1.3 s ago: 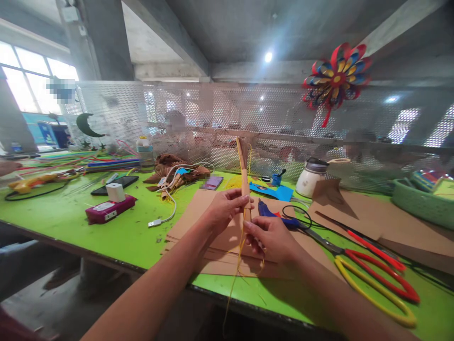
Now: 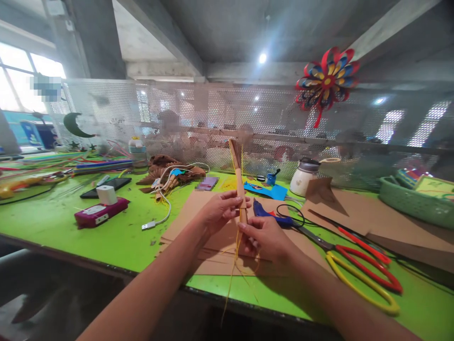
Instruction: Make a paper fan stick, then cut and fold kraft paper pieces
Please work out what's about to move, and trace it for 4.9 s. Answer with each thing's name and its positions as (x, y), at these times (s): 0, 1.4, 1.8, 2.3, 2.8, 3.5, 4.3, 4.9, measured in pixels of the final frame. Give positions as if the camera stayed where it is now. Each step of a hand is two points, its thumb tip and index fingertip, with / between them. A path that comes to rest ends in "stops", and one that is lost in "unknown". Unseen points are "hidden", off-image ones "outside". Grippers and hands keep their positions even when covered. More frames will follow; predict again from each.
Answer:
kraft paper fan stick with yellow string: (240, 188) (209, 165) (228, 179) (236, 187) (236, 189) (243, 190) stops
blue hot glue gun: (268, 214) (268, 214) (268, 214) (264, 213) (314, 190) (277, 205) (275, 210) (273, 208)
left hand: (244, 200)/(244, 196) (219, 178)/(218, 174) (234, 189)/(232, 188) (239, 196)/(239, 194) (238, 197)/(237, 195) (247, 204)/(245, 202) (248, 205)/(244, 203) (249, 205)/(245, 205)
right hand: (237, 224)/(243, 235) (225, 250)/(221, 252) (274, 241)/(271, 249) (272, 224)/(270, 219) (316, 199)/(307, 194) (282, 211)/(280, 222) (278, 216)/(283, 231) (279, 213)/(285, 229)

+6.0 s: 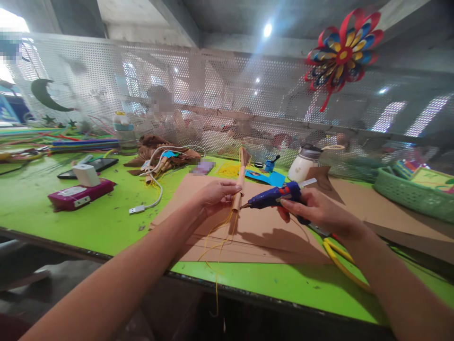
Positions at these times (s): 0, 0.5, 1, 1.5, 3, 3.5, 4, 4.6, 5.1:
right hand: (281, 203)/(288, 221) (280, 203)/(287, 218) (280, 199)/(284, 211) (279, 205)/(287, 219) stops

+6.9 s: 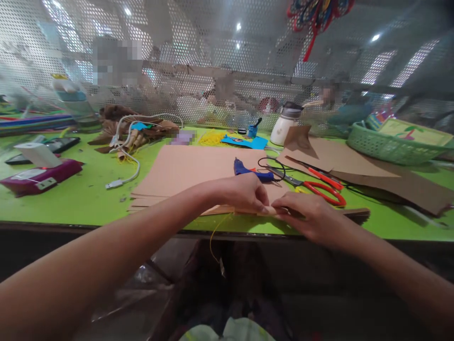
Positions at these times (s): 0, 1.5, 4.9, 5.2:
kraft paper fan stick with yellow string: (302, 212) (295, 225) (298, 226) (293, 226)
left hand: (268, 214)/(267, 214) (244, 221)/(247, 224) (247, 223)/(248, 224) (247, 223)/(251, 221)
right hand: (279, 214)/(274, 214) (282, 226)/(275, 226) unknown

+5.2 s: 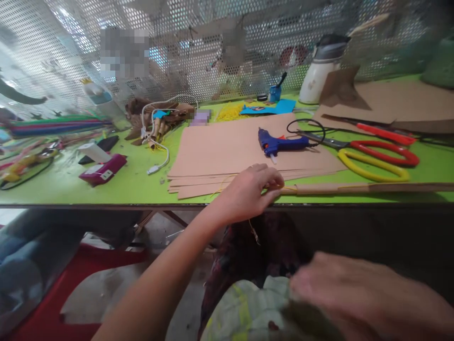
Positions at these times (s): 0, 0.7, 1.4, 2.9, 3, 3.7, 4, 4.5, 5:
kraft paper fan stick with yellow string: (337, 189) (350, 187) (343, 186) (201, 109) (198, 103) (211, 96) (218, 98) (207, 105) (204, 109)
left hand: (279, 191)/(282, 189) (276, 189)/(279, 192) (277, 188)/(281, 190) (213, 150)/(215, 154) (212, 148)/(212, 152) (227, 144)/(225, 150) (228, 144)/(230, 143) (224, 141)/(223, 139) (223, 143)/(224, 139)

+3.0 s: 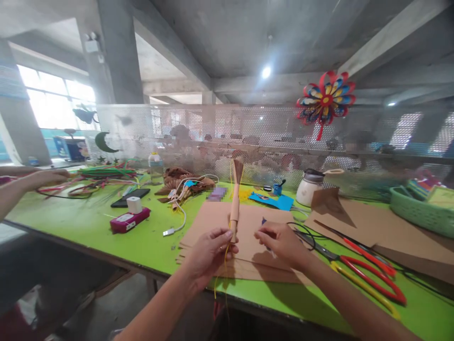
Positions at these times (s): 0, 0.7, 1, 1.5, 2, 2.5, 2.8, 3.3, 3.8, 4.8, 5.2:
kraft paper fan stick with yellow string: (235, 202) (242, 198) (246, 200) (238, 203) (236, 204) (236, 204) (239, 205) (240, 207) (241, 206) (211, 200) (212, 211)
left hand: (237, 235)/(234, 236) (246, 233)/(243, 235) (248, 233)/(248, 232) (245, 230)/(244, 227) (244, 232)/(245, 228) (244, 232)/(246, 230) (246, 234)/(244, 233) (246, 236)/(245, 233) (244, 233)/(245, 232) (195, 231)/(194, 233) (202, 233)/(200, 233)
right hand: (256, 233)/(257, 242) (247, 245)/(232, 227) (253, 241)/(239, 226) (255, 246)/(244, 221) (255, 259)/(243, 226) (252, 247)/(245, 222) (253, 258)/(243, 225) (253, 256)/(244, 226) (253, 251)/(246, 224) (239, 256)/(232, 248) (236, 272)/(228, 267)

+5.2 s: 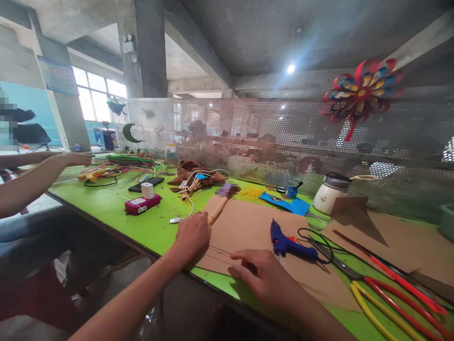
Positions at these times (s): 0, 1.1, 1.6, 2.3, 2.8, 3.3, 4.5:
blue hot glue gun: (288, 245) (288, 245) (284, 240) (288, 214) stops
left hand: (207, 225)/(205, 224) (278, 202)/(282, 203) (263, 204)/(260, 212) (261, 233)/(258, 231) (261, 230)/(258, 231) (269, 214)/(263, 220) (270, 216)/(263, 223)
right hand: (236, 269)/(229, 262) (293, 197)/(297, 214) (297, 246)/(291, 236) (300, 221)/(291, 213) (300, 221)/(292, 215) (325, 218)/(320, 228) (406, 200)/(395, 211)

